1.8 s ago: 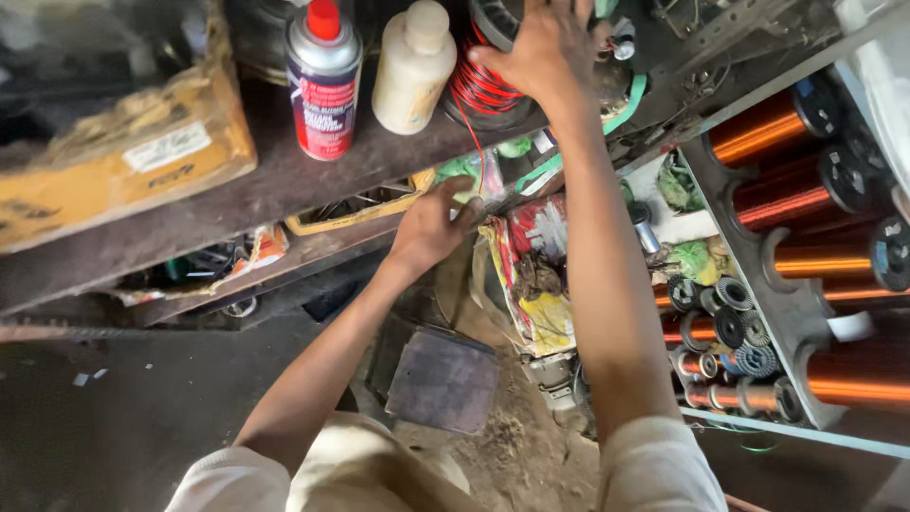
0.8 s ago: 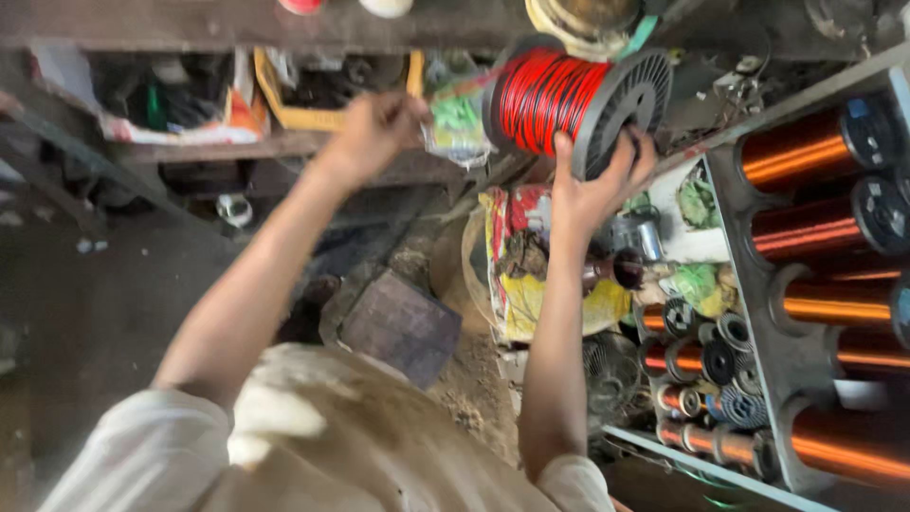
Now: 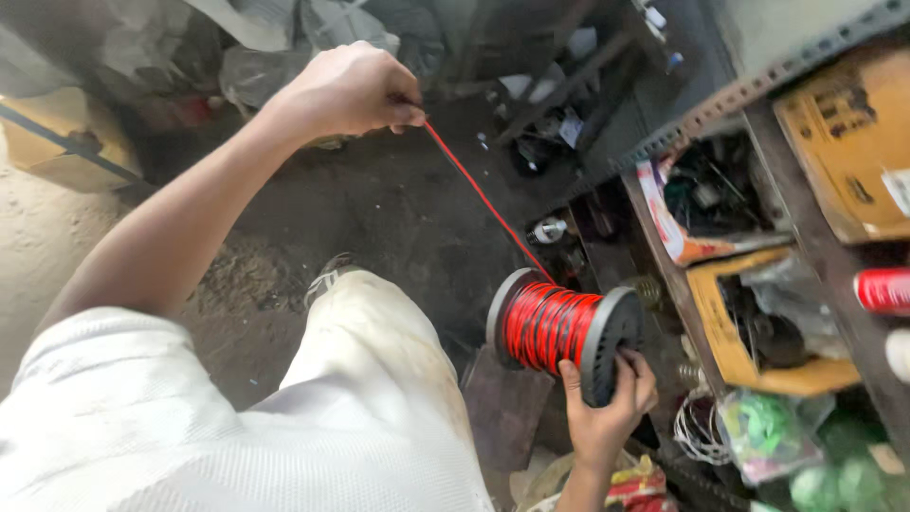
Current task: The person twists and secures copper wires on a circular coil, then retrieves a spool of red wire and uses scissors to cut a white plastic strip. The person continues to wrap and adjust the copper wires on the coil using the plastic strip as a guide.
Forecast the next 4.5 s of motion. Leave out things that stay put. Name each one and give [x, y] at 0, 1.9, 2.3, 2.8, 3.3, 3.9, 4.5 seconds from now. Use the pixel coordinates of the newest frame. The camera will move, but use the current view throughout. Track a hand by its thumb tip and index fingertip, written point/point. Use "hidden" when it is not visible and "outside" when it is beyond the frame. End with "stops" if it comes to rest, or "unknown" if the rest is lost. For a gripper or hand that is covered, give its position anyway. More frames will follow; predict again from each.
spool of red and black wire: [564, 330] outside stops
right hand: [561, 365]/[611, 352] outside outside outside outside outside outside

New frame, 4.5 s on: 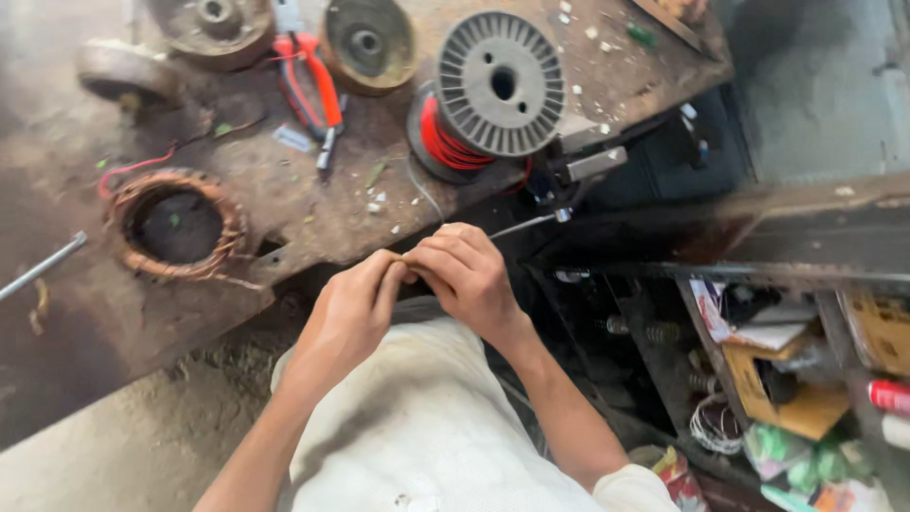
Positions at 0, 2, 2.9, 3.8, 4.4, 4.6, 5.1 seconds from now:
thin black wire piece: [422, 192] hidden [505, 247] [467, 260] [416, 274] [427, 264] [432, 247]
large black-handled scissors: hidden hidden hidden [575, 282] [478, 334] [457, 322] [433, 326]
right hand: [409, 263]/[410, 252] [672, 158]/[673, 176] [604, 140]/[609, 113] [609, 309]/[564, 286] [524, 392]/[472, 349] [492, 386]/[444, 326] [461, 386]/[433, 316]

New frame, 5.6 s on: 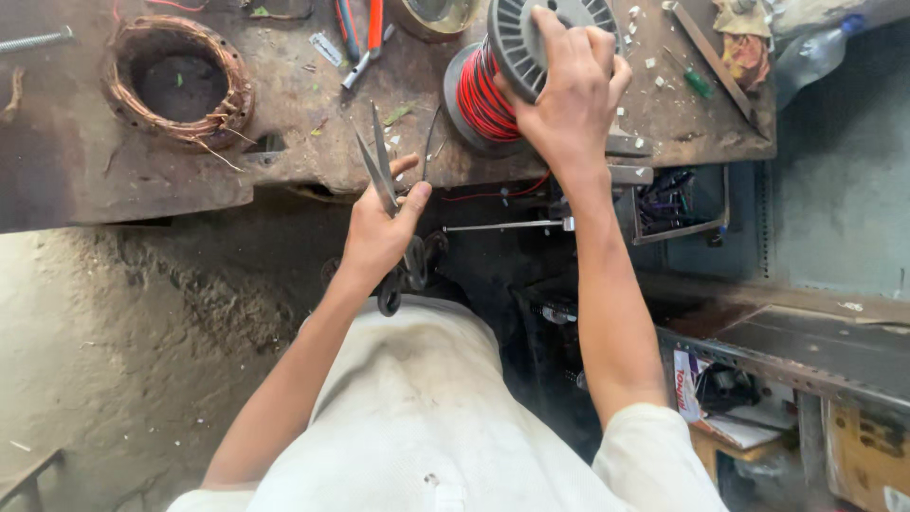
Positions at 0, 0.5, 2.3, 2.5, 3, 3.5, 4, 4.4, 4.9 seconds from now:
spool of red and black wire: [515, 74] [889, 374] outside hidden hidden hidden hidden hidden hidden
thin black wire piece: [428, 149] [588, 249] hidden hidden hidden [525, 333] [537, 268] [539, 185] [477, 148]
large black-handled scissors: [394, 213] [644, 293] [762, 465] [727, 422] [681, 388] [567, 349] [538, 304] [527, 218] [488, 197]
left hand: [423, 189]/[411, 160] [683, 367]/[726, 298] [771, 467]/[769, 470] [742, 427]/[733, 425] [650, 387]/[650, 371] [523, 334]/[518, 327] [532, 277]/[523, 263] [529, 197]/[517, 180] [472, 156]/[459, 140]
right hand: [502, 81]/[547, 6] outside unknown

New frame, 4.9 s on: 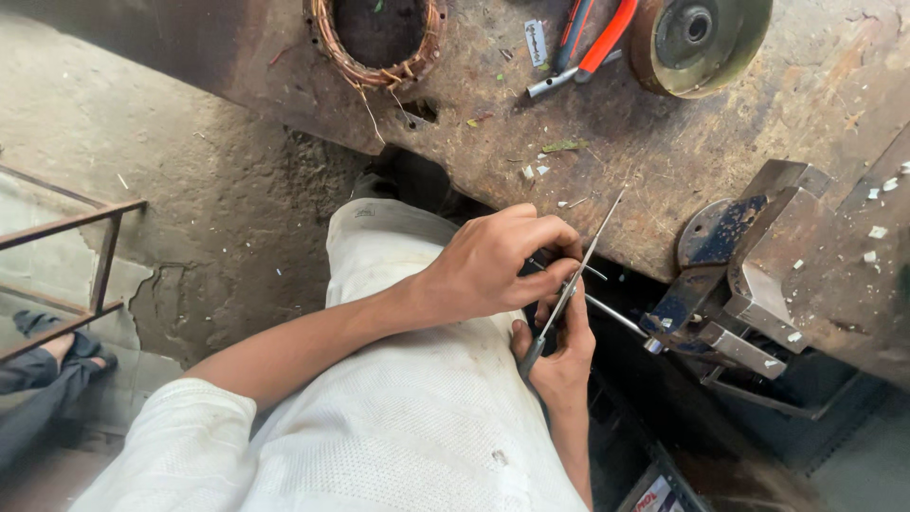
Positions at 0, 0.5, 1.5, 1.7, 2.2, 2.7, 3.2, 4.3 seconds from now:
thin black wire piece: [583, 267] [487, 259] [626, 351] [646, 370] [572, 362] [509, 369] [415, 358] hidden
large black-handled scissors: [566, 289] [495, 301] [597, 348] [606, 362] [642, 363] [529, 363] [461, 366] [222, 186]
left hand: [571, 272]/[570, 246] [485, 264]/[491, 244] [617, 355]/[621, 339] [637, 378]/[639, 362] [568, 373]/[563, 354] [496, 371]/[495, 354] [399, 366]/[397, 356] [201, 311]/[210, 302]
right hand: [515, 325]/[573, 265] [422, 324]/[490, 280] [554, 375]/[614, 332] [571, 385]/[626, 348] [572, 394]/[639, 345] [511, 399]/[551, 350] [449, 394]/[485, 361] [225, 243]/[215, 213]

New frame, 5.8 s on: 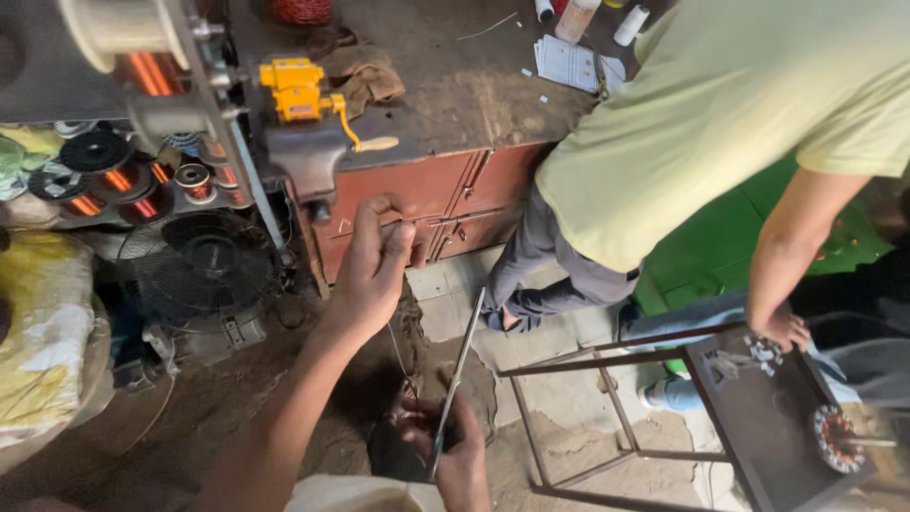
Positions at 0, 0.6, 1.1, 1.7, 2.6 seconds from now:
thin black wire piece: [398, 222] outside outside outside outside
large black-handled scissors: [451, 391] [515, 116] [482, 67] [475, 12] [423, 104]
left hand: [407, 225]/[415, 213] outside outside outside outside
right hand: [410, 438]/[438, 391] [471, 161]/[514, 114] [459, 101]/[489, 50] [469, 53]/outside [450, 117]/[435, 97]

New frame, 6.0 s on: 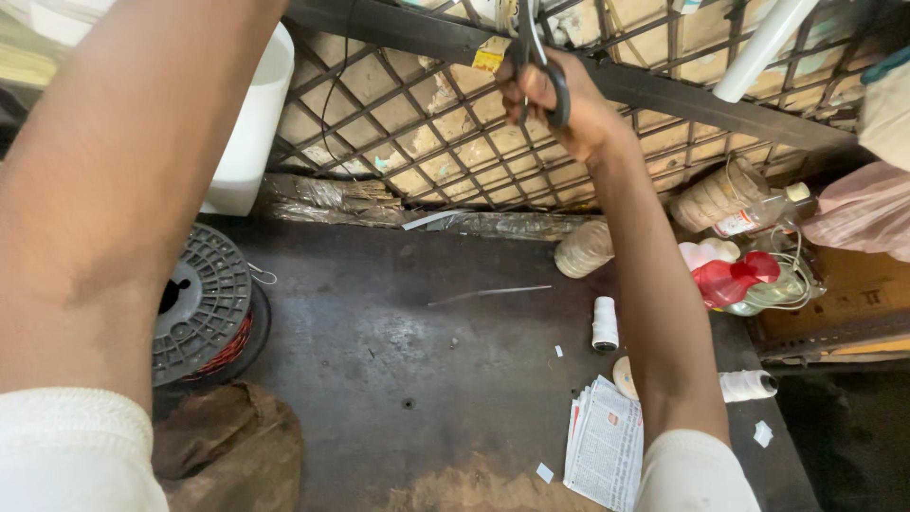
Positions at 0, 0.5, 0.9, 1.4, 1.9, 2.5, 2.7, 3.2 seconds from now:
large black-handled scissors: [532, 50] [533, 15] [553, 52] [373, 443] hidden hidden hidden hidden
right hand: [531, 85]/[507, 83] [507, 41]/[508, 31] [505, 95]/[519, 77] outside/[297, 453] unknown

